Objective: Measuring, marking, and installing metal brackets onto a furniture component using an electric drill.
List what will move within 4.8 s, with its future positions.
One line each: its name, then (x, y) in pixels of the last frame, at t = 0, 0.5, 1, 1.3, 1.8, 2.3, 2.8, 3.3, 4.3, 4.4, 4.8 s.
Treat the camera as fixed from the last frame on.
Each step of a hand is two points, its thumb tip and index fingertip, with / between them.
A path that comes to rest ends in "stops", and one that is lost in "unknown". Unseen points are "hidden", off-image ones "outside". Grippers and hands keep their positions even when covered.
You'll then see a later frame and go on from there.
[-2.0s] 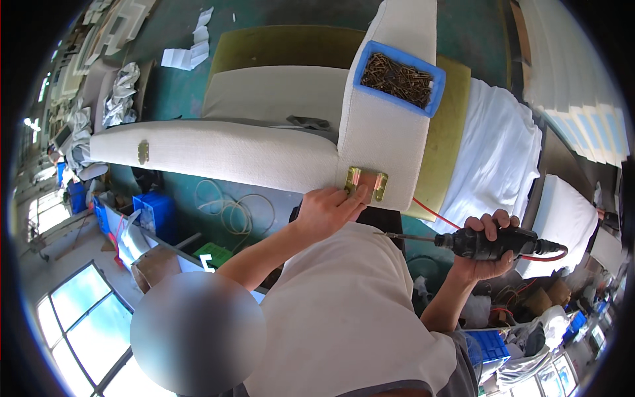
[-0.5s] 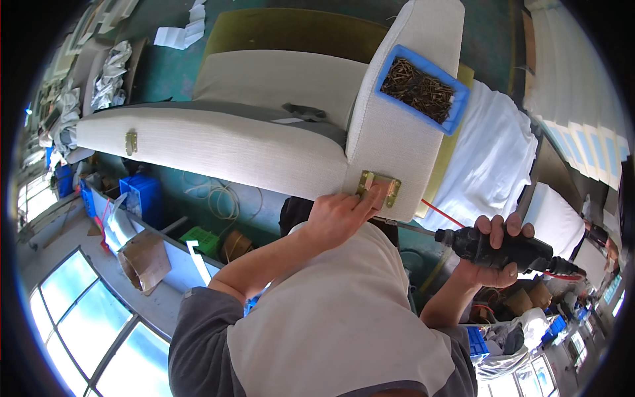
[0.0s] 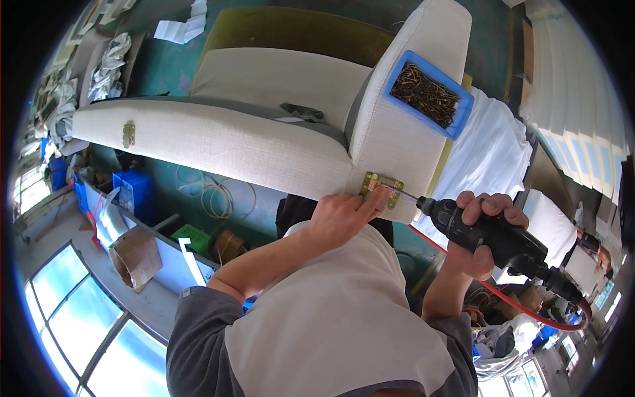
black power drill with red hose: (491, 236) (483, 227) (467, 241) (439, 250) (427, 248) (425, 239) (452, 257) (483, 288) (482, 299) (480, 294) (477, 273)
left hand: (375, 214)/(382, 189) (374, 214)/(381, 189) (373, 213)/(380, 188) (379, 216)/(380, 192) (375, 216)/(379, 194) (370, 216)/(379, 193) (339, 236)/(350, 225) (362, 216)/(371, 211) (402, 201)/(415, 208) (402, 199)/(417, 204) (400, 195)/(416, 198)
right hand: (482, 260)/(515, 215) (469, 247)/(504, 205) (432, 249)/(477, 207) (389, 255)/(425, 210) (382, 254)/(414, 215) (382, 244)/(407, 203) (413, 256)/(457, 226) (471, 302)/(502, 271) (453, 310)/(501, 293) (448, 304)/(496, 290) (439, 279)/(488, 261)

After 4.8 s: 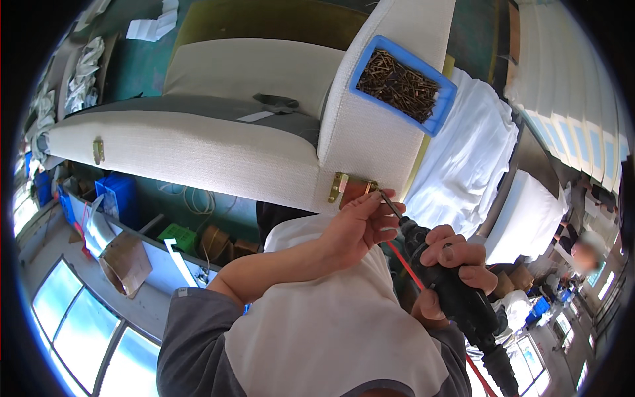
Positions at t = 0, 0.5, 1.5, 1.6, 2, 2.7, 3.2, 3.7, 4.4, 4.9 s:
black power drill with red hose: (455, 288) (441, 289) (470, 251) (468, 256) (447, 279) (450, 264) (451, 259) (452, 264) (450, 264) (444, 266)
left hand: (375, 194)/(393, 196) (384, 207)/(406, 225) (390, 94)/(406, 87) (391, 93)/(403, 88) (359, 73)/(364, 74) (331, 99)/(337, 102) (276, 274)/(279, 267) (294, 219)/(288, 233) (321, 209)/(316, 224) (317, 221)/(324, 224)
right hand: (415, 291)/(467, 278) (399, 289)/(440, 268) (462, 251)/(485, 229) (461, 258)/(484, 236) (429, 268)/(459, 263) (433, 258)/(457, 245) (447, 256)/(463, 239) (452, 264)/(464, 245) (449, 267)/(463, 242) (446, 270)/(461, 242)

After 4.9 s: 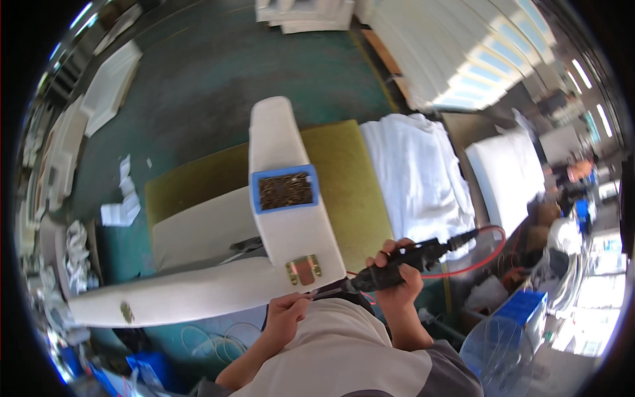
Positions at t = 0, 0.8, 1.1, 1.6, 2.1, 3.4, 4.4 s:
black power drill with red hose: (402, 266) (373, 320) (349, 321) (322, 320) (311, 314) (402, 307) (353, 303)
left hand: (303, 301)/(310, 300) (308, 286)/(321, 291) (306, 284)/(320, 284) (312, 300)/(323, 304) (309, 313)/(317, 317) (328, 283)/(342, 285) (335, 314)/(345, 309)
right hand: (404, 267)/(402, 241) (364, 343)/(386, 306) (336, 346)/(346, 319) (313, 338)/(311, 310) (302, 327)/(296, 304) (394, 327)/(420, 289) (339, 319)/(342, 294)

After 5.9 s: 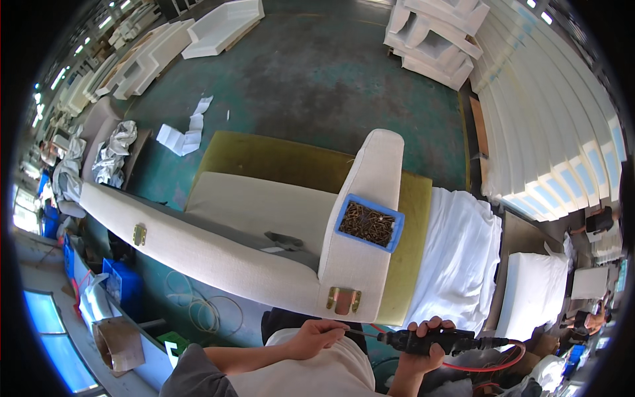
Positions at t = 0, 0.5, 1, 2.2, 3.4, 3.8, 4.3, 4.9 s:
black power drill with red hose: (429, 341) (434, 348) (413, 368) (398, 349) (429, 337) (426, 331) (423, 337) (384, 366)
left hand: (342, 332)/(347, 333) (347, 338)/(351, 342) (362, 315)/(375, 320) (333, 345)/(340, 348) (332, 332)/(335, 336) (331, 326)/(339, 325) (332, 334)/(337, 332) (339, 311)/(350, 315)
right hand: (436, 346)/(447, 323) (441, 357)/(454, 332) (388, 379)/(426, 362) (371, 356)/(394, 335) (433, 343)/(445, 318) (431, 337)/(442, 310) (433, 349)/(445, 318) (362, 380)/(392, 360)

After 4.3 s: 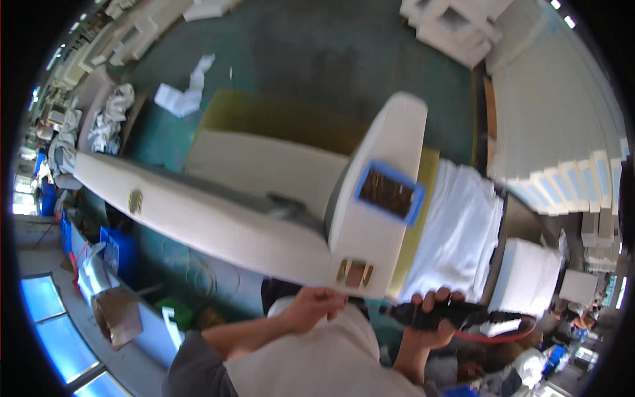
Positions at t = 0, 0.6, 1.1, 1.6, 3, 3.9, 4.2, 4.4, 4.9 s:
black power drill with red hose: (437, 314) (403, 345) (388, 332) (378, 319) (443, 313) (440, 320) (446, 316) (447, 313) (442, 311)
left hand: (339, 304)/(344, 302) (349, 280)/(360, 284) (354, 285)/(371, 292) (354, 283)/(373, 288) (376, 181)/(363, 174) (375, 195)/(383, 194) (374, 190)/(377, 185) (382, 195)/(382, 189) (379, 185)/(385, 190)
right hand: (445, 328)/(458, 296) (377, 359)/(414, 340) (365, 341)/(391, 316) (355, 330)/(373, 305) (450, 322)/(461, 291) (445, 324)/(455, 302) (450, 321)/(461, 301) (452, 318)/(461, 298) (449, 318)/(459, 292)

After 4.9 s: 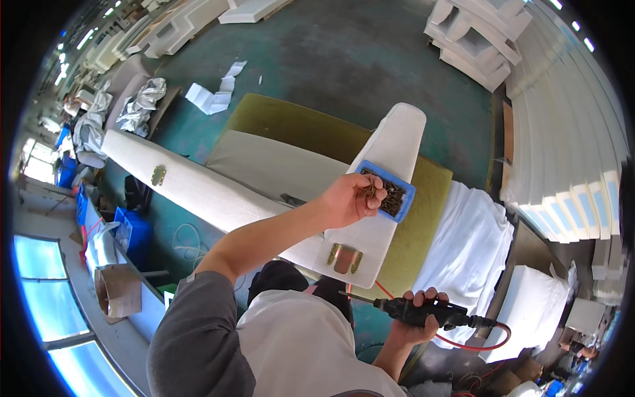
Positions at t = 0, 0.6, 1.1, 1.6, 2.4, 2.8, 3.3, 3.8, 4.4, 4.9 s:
black power drill with red hose: (425, 312) (390, 330) (271, 263) (265, 232) (192, 176) (185, 159) (177, 154) (172, 154) (155, 151) (131, 142)
brass-colored screw: hidden (304, 272) (227, 239) (213, 228) (172, 199) (174, 194) (169, 195) (167, 196) (158, 188) (138, 166)
left hand: (372, 182)/(376, 187) (297, 255)/(297, 268) (218, 239)/(229, 242) (206, 226)/(217, 230) (169, 217)/(180, 220) (160, 205)/(164, 197) (176, 203)/(171, 191) stops
right hand: (430, 319)/(444, 296) (398, 344)/(425, 322) (271, 266)/(304, 240) (262, 237)/(291, 210) (181, 170)/(207, 149) (173, 148)/(197, 130) (164, 143)/(187, 124) (159, 145)/(181, 125) (140, 150)/(163, 124) (128, 151)/(132, 122)

